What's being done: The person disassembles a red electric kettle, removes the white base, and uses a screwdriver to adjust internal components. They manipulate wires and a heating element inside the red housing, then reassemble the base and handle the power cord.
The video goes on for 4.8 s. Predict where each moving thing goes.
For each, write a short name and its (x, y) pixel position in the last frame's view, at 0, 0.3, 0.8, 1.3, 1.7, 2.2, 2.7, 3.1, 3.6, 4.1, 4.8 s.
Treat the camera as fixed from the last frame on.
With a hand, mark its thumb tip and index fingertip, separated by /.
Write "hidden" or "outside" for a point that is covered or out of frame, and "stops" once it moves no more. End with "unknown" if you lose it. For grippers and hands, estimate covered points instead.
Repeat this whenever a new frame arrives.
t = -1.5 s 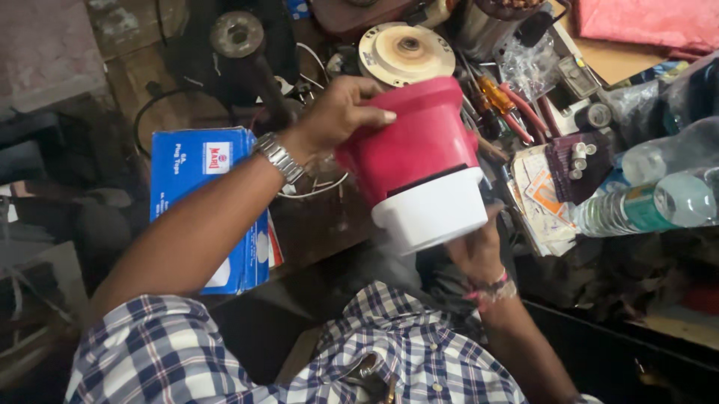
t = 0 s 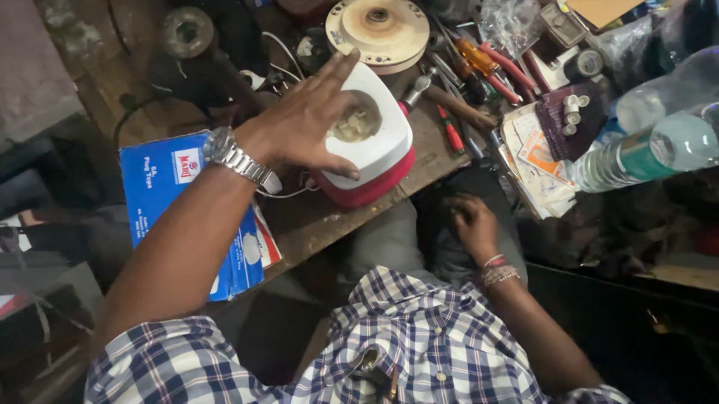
orange-handled screwdriver: (473, 55) (473, 55) (473, 55) (471, 52) (469, 52) (490, 120) (431, 142) (390, 126) (393, 176) (400, 161) (388, 163)
left hand: (350, 175)/(356, 105) (353, 171)/(347, 113) (362, 114)/(361, 80) (367, 116)/(358, 108) (369, 106)/(353, 105) (370, 93)/(358, 100) (357, 116)/(358, 104) (356, 118)/(360, 109) (353, 117)/(358, 110) (358, 111)/(358, 104) (355, 110)/(355, 101)
right hand: (453, 208)/(455, 196) (445, 212)/(445, 205) (456, 196)/(455, 184) (472, 73)/(485, 56) (462, 72)/(483, 52) (502, 146)/(502, 121) (463, 157)/(457, 135) (435, 125)/(435, 122) (451, 214)/(421, 174) (432, 191)/(419, 155) (428, 190)/(428, 168)

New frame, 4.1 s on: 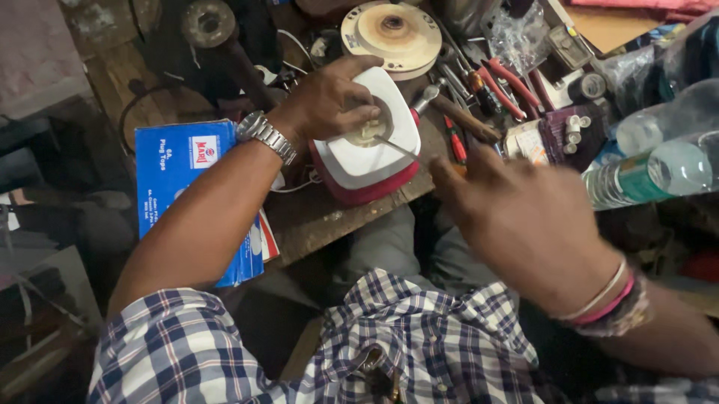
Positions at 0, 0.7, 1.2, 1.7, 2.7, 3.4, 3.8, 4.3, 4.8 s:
orange-handled screwdriver: (440, 166) (426, 167) (434, 166) (421, 157) (397, 158) (425, 195) (414, 175) (428, 190) (431, 203)
right hand: (450, 197)/(438, 161) (446, 196)/(445, 174) (468, 209)/(462, 183) (449, 192)/(434, 165) (428, 156)/(429, 163) (452, 224)/(429, 183) (440, 183)/(430, 161) (453, 215)/(429, 179) (460, 222)/(434, 184)

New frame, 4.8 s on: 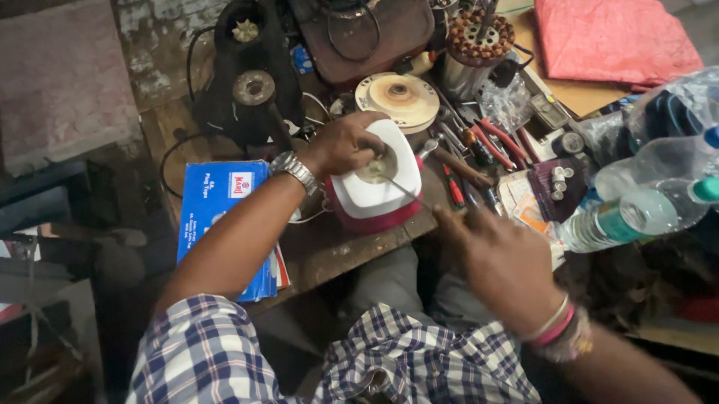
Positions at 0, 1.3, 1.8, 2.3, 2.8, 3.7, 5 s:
orange-handled screwdriver: (435, 210) (431, 203) (396, 171) (401, 170) (414, 185) (483, 149) (492, 134)
small off-white plastic coupler: (375, 168) (375, 166) (370, 165) (369, 164) (370, 162) (372, 163) (394, 86)
left hand: (370, 156)/(381, 152) (379, 158)/(381, 149) (383, 162)/(379, 154) (381, 158)/(376, 151) (379, 156)/(377, 151) (375, 155)/(366, 146) (355, 98)/(353, 94)
right hand: (460, 242)/(436, 208) (451, 234)/(435, 200) (423, 187)/(422, 174) (423, 188)/(423, 174) (445, 216)/(426, 184) (478, 168)/(488, 143) (414, 100)/(411, 95)

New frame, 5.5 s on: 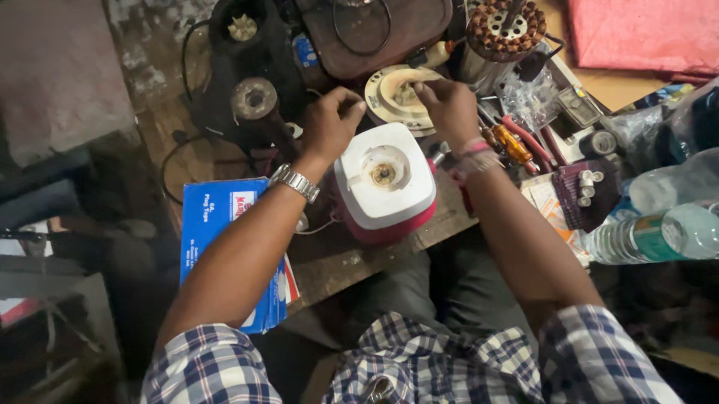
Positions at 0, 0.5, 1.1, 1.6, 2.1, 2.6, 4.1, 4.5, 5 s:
red and white appliance housing: (385, 183) (384, 185) (413, 216) (440, 184) (425, 176) (418, 166) stops
white power cord: (320, 228) (320, 228) (320, 228) (320, 228) (320, 228) (320, 228) (320, 228) (320, 228) (343, 214)
left hand: (363, 104)/(359, 102) (372, 119)/(359, 132) (393, 158)/(382, 161) (436, 202)/(436, 183) (389, 135)/(382, 125) (376, 120)/(379, 109) (373, 125)/(377, 128) (385, 146)/(375, 138) (393, 159)/(386, 153)
right hand: (417, 93)/(423, 88) (409, 183)/(428, 143) (463, 263)/(466, 233) (464, 234)/(467, 208) (441, 229)/(447, 210) (443, 214)/(462, 189) (425, 249)/(422, 224) stops

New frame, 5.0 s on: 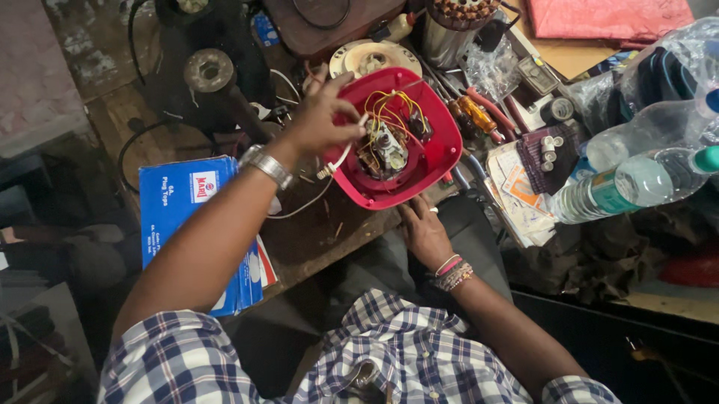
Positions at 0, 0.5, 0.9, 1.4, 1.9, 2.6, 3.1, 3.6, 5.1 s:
red and white appliance housing: (392, 139) (391, 139) (390, 140) (392, 138) (393, 141) (394, 138) (396, 138) (395, 139) (407, 140)
orange-handled screwdriver: (474, 112) (474, 112) (474, 112) (467, 110) (513, 58) (446, 137) (448, 132) (455, 109) (437, 128)
left hand: (361, 136)/(354, 130) (354, 113)/(340, 120) (343, 108)/(348, 90) (348, 108)/(355, 84) (349, 109)/(353, 86) (350, 107)/(352, 90) (352, 108)/(355, 90) (351, 107)/(354, 89) (367, 110)/(371, 91)
right hand: (402, 225)/(398, 200) (403, 226)/(398, 200) (413, 216)/(409, 204) (471, 122)/(485, 108) (545, 46)/(559, 32) (520, 86)/(493, 98) (516, 87)/(489, 94) (493, 61)/(476, 72) (503, 96)/(494, 119)

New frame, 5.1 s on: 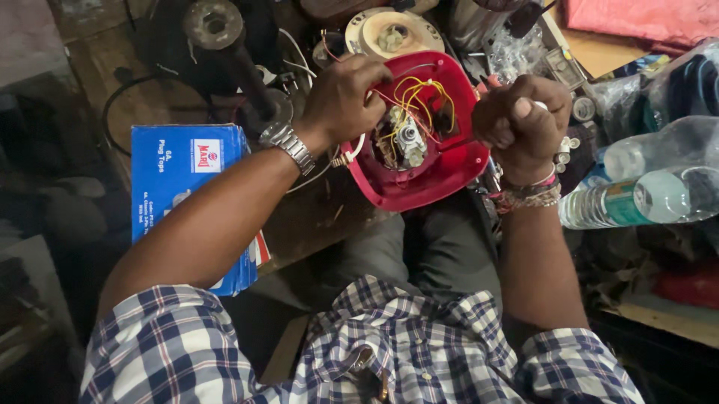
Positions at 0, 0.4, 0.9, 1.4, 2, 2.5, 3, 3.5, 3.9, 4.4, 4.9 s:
red and white appliance housing: (416, 132) (407, 125) (403, 133) (403, 129) (402, 134) (399, 132) (395, 135) (405, 141) stops
orange-handled screwdriver: (472, 139) (475, 113) (463, 117) (482, 108) (467, 111) (480, 104) (488, 98) (443, 101) (410, 114) (420, 94) (479, 28)
left hand: (377, 96)/(384, 76) (364, 95)/(370, 78) (367, 108)/(373, 87) (362, 101)/(367, 80) (363, 106)/(368, 85) (364, 99)/(371, 73) (357, 92)/(353, 47) (396, 107)/(395, 61) (413, 153)/(402, 99) (403, 125)/(398, 83) (391, 91)/(381, 52)
right hand: (530, 101)/(515, 124) (534, 46)/(509, 62) (487, 86)/(485, 110) (522, 49)/(505, 59) (478, 89)/(477, 109) (503, 69)/(500, 60) (468, 105)/(499, 79) (432, 124)/(447, 109) (424, 142)/(426, 132) (433, 127)/(431, 124) (480, 78)/(475, 72)

